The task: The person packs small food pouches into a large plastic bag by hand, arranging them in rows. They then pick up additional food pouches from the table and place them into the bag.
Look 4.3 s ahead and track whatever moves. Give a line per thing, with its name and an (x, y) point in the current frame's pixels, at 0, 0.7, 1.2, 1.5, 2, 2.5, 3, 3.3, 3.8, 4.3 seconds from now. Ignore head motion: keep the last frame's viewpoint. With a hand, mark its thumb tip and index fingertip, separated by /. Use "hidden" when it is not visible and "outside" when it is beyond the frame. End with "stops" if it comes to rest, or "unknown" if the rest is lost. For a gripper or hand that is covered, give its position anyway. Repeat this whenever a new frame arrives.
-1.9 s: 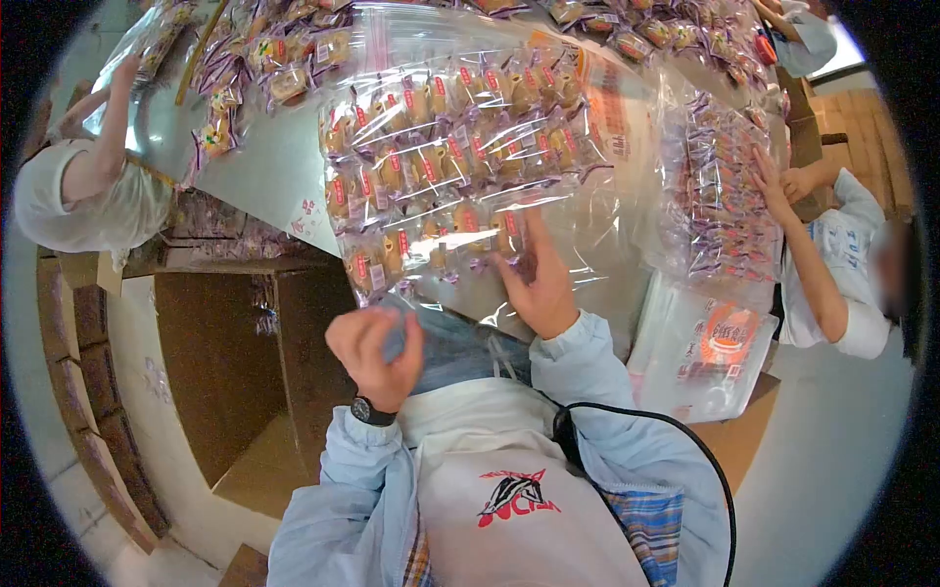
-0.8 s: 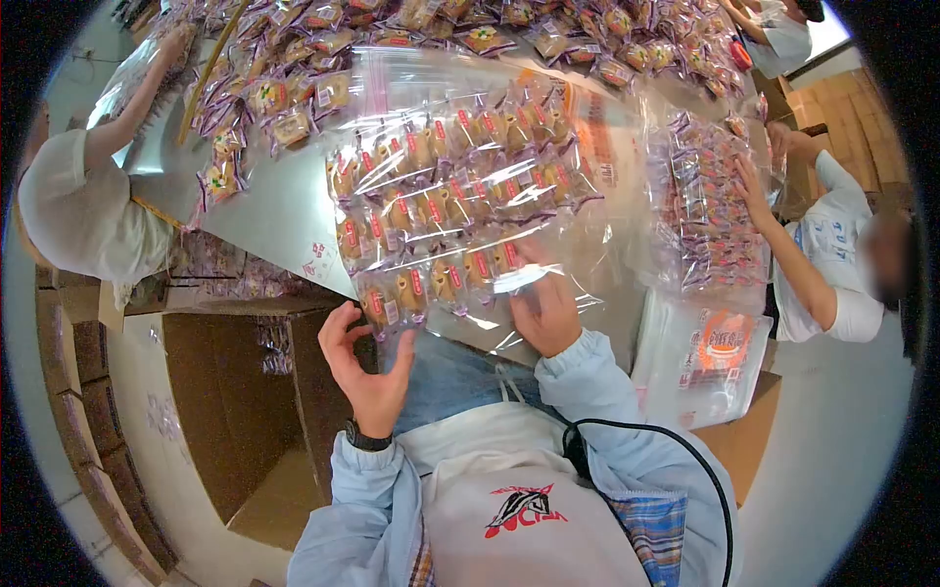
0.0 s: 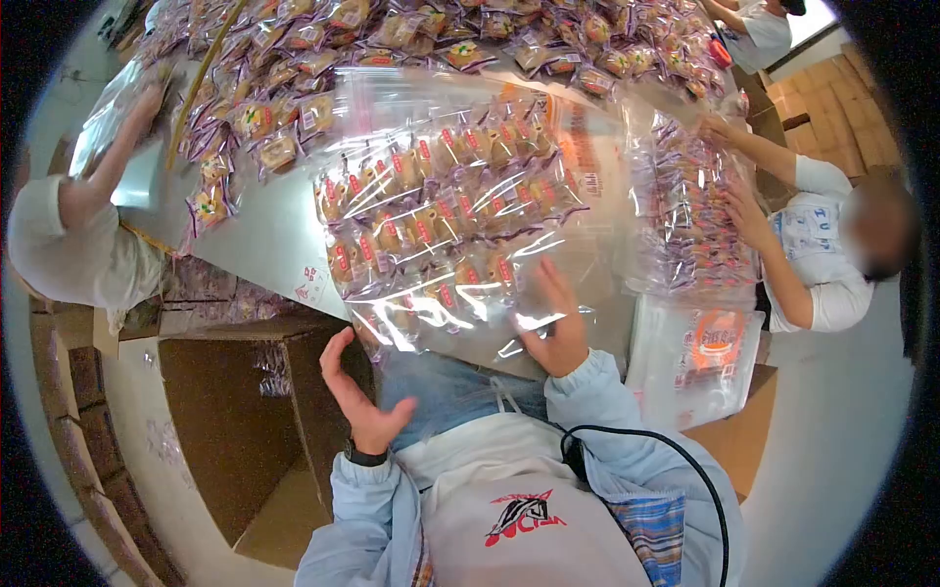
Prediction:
small purple-edged pastry pouch: hidden hidden hidden (588, 28) (672, 203) (568, 338) (553, 316) (549, 289) (539, 279) (528, 280)
small purple-edged pastry pouch: hidden hidden hidden hidden (674, 245) (579, 389) (591, 373) (600, 331) (603, 292) (606, 285)
small purple-edged pastry pouch: hidden hidden hidden hidden (680, 280) (597, 420) (603, 405) (603, 363) (593, 328) (591, 320)
left hand: (410, 383)/(341, 337) (361, 355)/(333, 327) (359, 324)/(339, 313) (337, 337)/(320, 330) (425, 383)/(420, 380) (536, 364)/(535, 328) (544, 331)/(544, 308) (531, 304)/(545, 296) (525, 305)/(535, 301) (528, 316)/(517, 300)
right hand: (524, 316)/(534, 277) (539, 77)/(560, 27) (525, 59)/(547, 31) (570, 33)/(598, 10) (710, 257)/(684, 205) (591, 445)/(590, 402) (589, 430)/(594, 379) (586, 376)/(609, 325) (573, 341)/(611, 292) (573, 334)/(597, 300)

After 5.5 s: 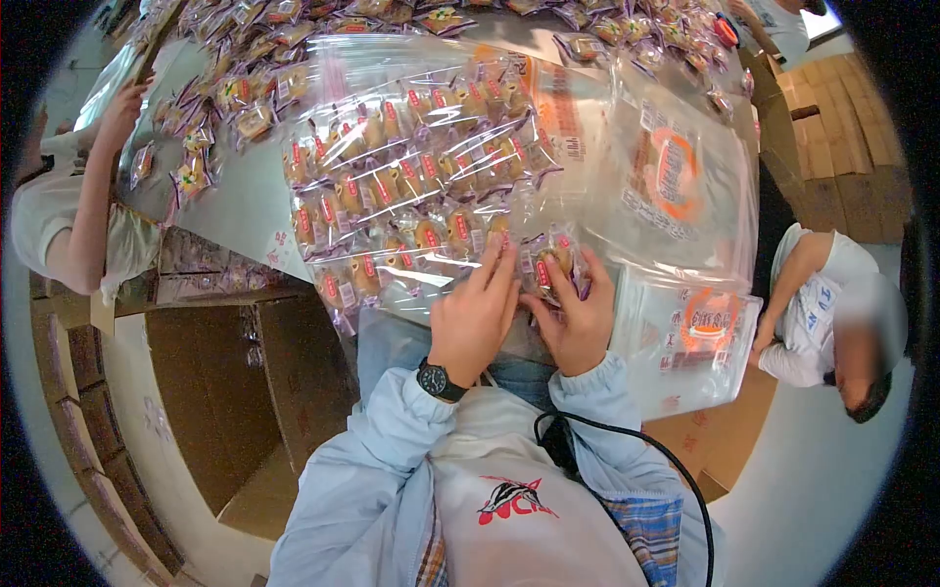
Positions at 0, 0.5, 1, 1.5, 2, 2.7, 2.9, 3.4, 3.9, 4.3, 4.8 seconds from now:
small purple-edged pastry pouch: (564, 257) (561, 253) (557, 257) (536, 257) (537, 258) (532, 257) (533, 257) (529, 263) (529, 264) (530, 240) (529, 238)
small purple-edged pastry pouch: (545, 273) (551, 279) (556, 296) (564, 286) (573, 280) (569, 281) (574, 276) (561, 278) (561, 274) (567, 263) (567, 252)
left hand: (512, 291)/(509, 246) (531, 299)/(536, 261) (521, 300)/(538, 264) (523, 289)/(532, 253) (531, 294)/(538, 247) (544, 304)/(550, 266) (547, 299)/(551, 266) (557, 317)/(572, 277) (556, 314)/(567, 278) (547, 290)/(553, 253) (548, 289)/(558, 247)
right hand: (535, 299)/(552, 259) (551, 303)/(580, 246) (564, 286)/(586, 256) (585, 300)/(576, 274) (576, 312)/(576, 292) (578, 310)/(615, 276) (578, 300)/(599, 255) (575, 323)/(579, 279) (576, 250)/(583, 245) (584, 271)/(588, 263) (581, 261)/(581, 254)

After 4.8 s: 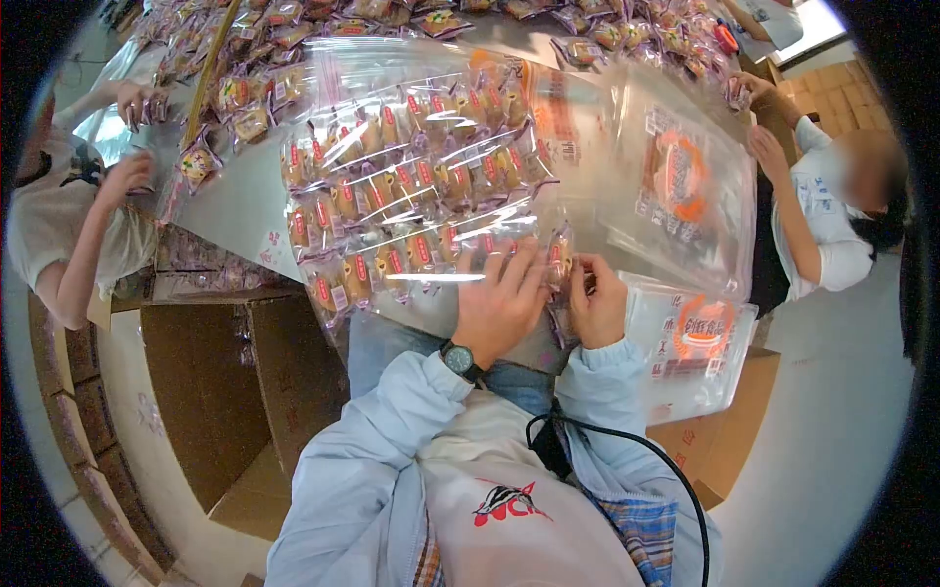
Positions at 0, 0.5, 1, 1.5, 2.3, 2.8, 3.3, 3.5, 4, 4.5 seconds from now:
small purple-edged pastry pouch: (560, 257) (555, 259) (552, 240) (551, 227) (559, 234) (558, 230) stops
left hand: (540, 293)/(551, 250) (534, 292)/(547, 274) (532, 281)/(547, 245) (533, 271)/(554, 231) (497, 319)/(511, 285) (510, 280)/(518, 245) (507, 272)/(512, 242) (512, 284)/(523, 242) (464, 347)/(472, 318) (415, 332)/(404, 289)
right hand: (574, 266)/(575, 258) (574, 272)/(575, 268) (564, 277)/(571, 269) (568, 286)/(575, 285) (574, 290)/(581, 293) (527, 308)/(570, 248) (522, 302)/(564, 246) (533, 294)/(572, 238) (508, 318)/(508, 279) (432, 332)/(436, 262)

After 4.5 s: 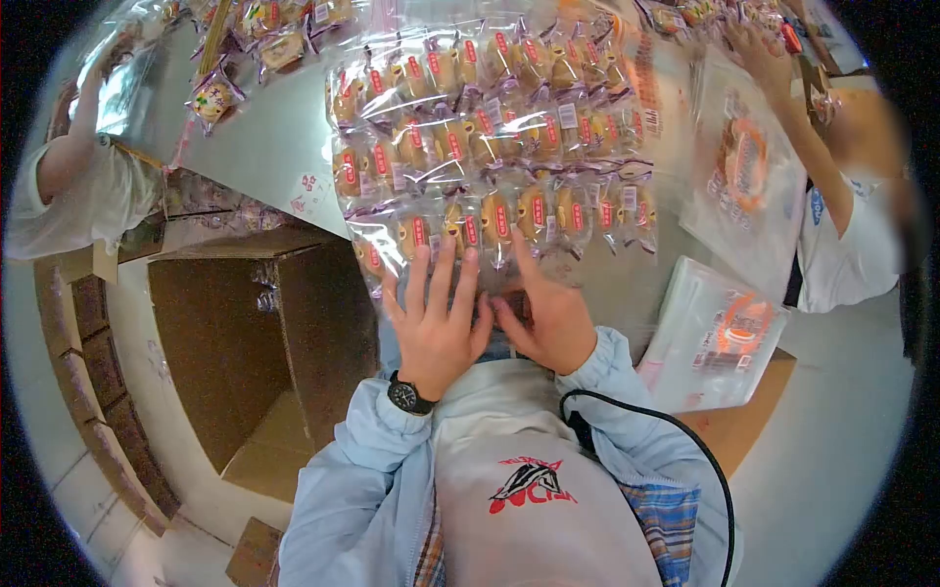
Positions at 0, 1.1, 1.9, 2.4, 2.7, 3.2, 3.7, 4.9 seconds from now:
small purple-edged pastry pouch: hidden (543, 307) (558, 283) (556, 294) (555, 308) (534, 309) (720, 238) hidden
left hand: (477, 303)/(473, 256) (503, 295)/(518, 246) (507, 286)/(528, 239) (509, 289)/(529, 238) (499, 287)/(525, 236) (493, 288)/(518, 238) (502, 280)/(519, 238) (502, 283)/(513, 229)
right hand: (499, 307)/(516, 230) (530, 326)/(525, 313) (552, 309)/(580, 267) (543, 316)/(566, 261) (535, 325)/(555, 279) (529, 330)/(538, 294) (662, 227)/(685, 175) outside

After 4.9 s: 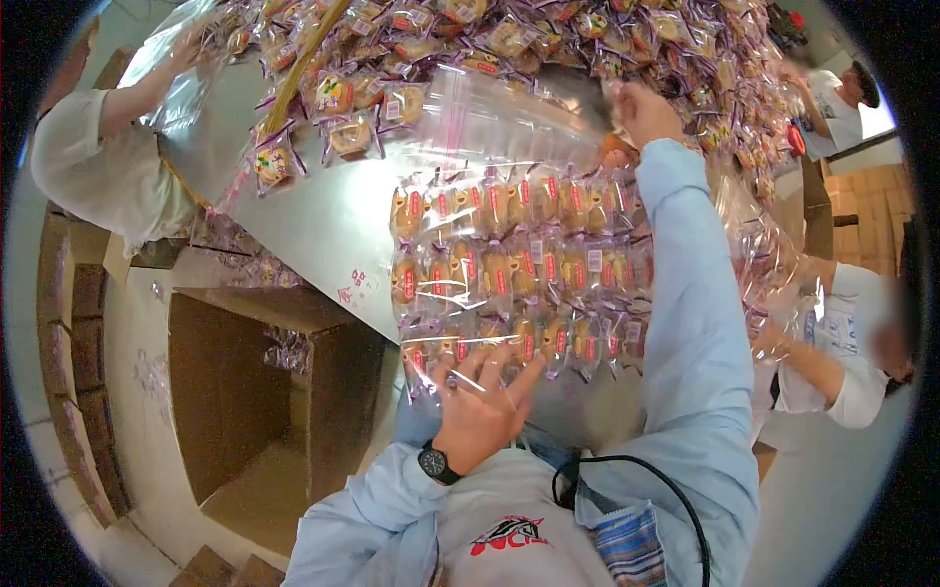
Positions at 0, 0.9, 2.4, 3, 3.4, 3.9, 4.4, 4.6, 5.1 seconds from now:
small purple-edged pastry pouch: (620, 106) (563, 395) (540, 377) (539, 354) (544, 340) (533, 336) (536, 337) (537, 330) (532, 318)
left hand: (520, 397)/(538, 357) (522, 392)/(527, 346) (499, 384)/(504, 371) (504, 382)/(509, 373) (501, 382)/(505, 379) (493, 382)/(501, 378) (507, 386)/(509, 364) (507, 387)/(516, 351) (523, 371)/(533, 349)
right hand: (622, 99)/(620, 90) (575, 426)/(553, 400) (554, 412)/(522, 402) (554, 395)/(543, 369) (551, 383)/(541, 351) (549, 384)/(538, 353) (538, 381)/(532, 343) (535, 378)/(534, 340) (565, 372)/(583, 338)

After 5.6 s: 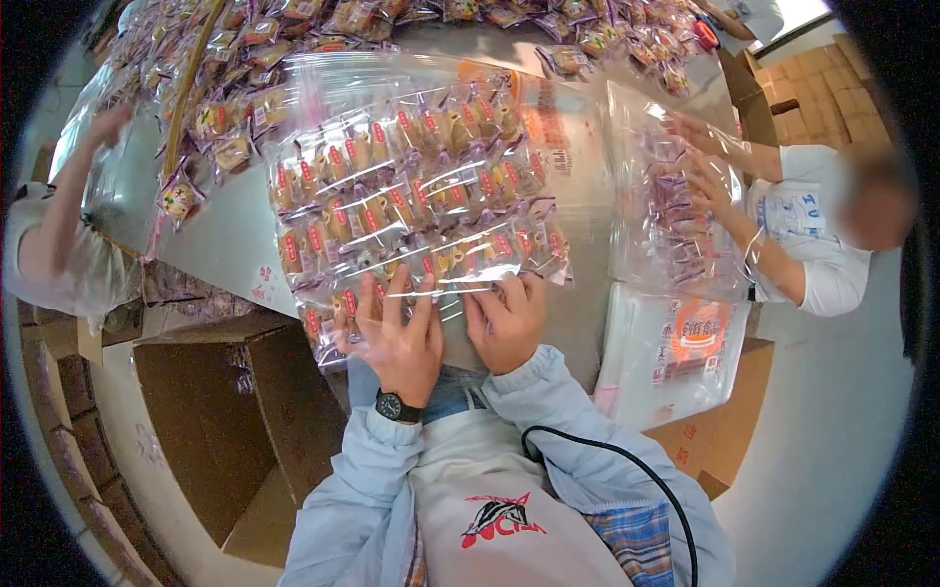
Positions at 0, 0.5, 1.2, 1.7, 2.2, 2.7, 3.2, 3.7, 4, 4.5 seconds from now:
small purple-edged pastry pouch: hidden hidden (485, 329) (461, 344) (462, 381) (475, 326) (441, 318) (415, 313) (416, 310) (431, 286)
left hand: (427, 310)/(430, 278) (427, 322)/(422, 274) (414, 325)/(399, 302) (411, 326)/(401, 295) (419, 317)/(385, 289) (418, 322)/(391, 289) (415, 326)/(386, 286) (407, 329)/(380, 286) (408, 325)/(377, 282) (401, 305)/(380, 277)
right hand: (474, 297)/(472, 282) (462, 303)/(462, 257) (487, 345)/(478, 309) (470, 346)/(479, 306) (464, 377)/(460, 331) (448, 342)/(483, 303) (441, 357)/(449, 323) (434, 352)/(407, 324) (431, 338)/(413, 318) (431, 309)/(413, 291)

